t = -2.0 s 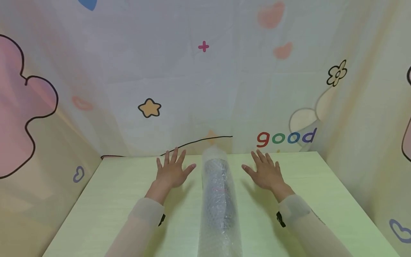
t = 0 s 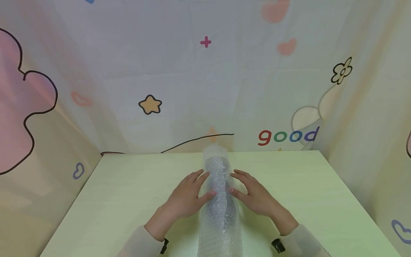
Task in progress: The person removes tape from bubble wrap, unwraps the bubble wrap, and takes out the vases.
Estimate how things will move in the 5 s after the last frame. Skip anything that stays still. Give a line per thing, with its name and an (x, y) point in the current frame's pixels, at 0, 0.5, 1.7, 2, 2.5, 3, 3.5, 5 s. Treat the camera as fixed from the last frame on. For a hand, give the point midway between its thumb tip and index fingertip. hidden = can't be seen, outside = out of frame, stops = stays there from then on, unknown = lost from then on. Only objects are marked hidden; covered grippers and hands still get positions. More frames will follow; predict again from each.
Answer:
left hand: (213, 179) (223, 182) (227, 183) (225, 183) (223, 183) stops

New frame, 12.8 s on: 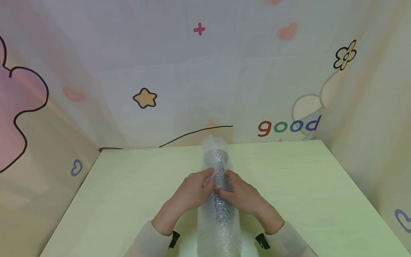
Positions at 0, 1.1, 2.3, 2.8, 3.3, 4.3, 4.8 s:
clear bubble wrap sheet: (218, 196) (217, 197) (216, 197) (215, 197) (213, 197) (208, 199) (207, 198)
left hand: (216, 171) (212, 171) (205, 170) (203, 170) (201, 170) (193, 171) (191, 172)

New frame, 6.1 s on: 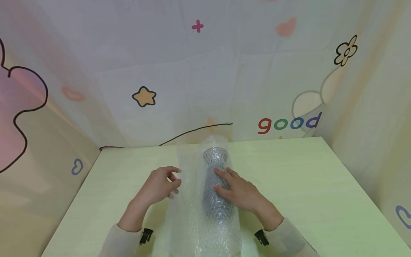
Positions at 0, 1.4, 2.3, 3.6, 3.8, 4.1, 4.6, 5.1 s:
left hand: (186, 173) (178, 179) (176, 183) (174, 178) (176, 181) (176, 185) (175, 188) (176, 190)

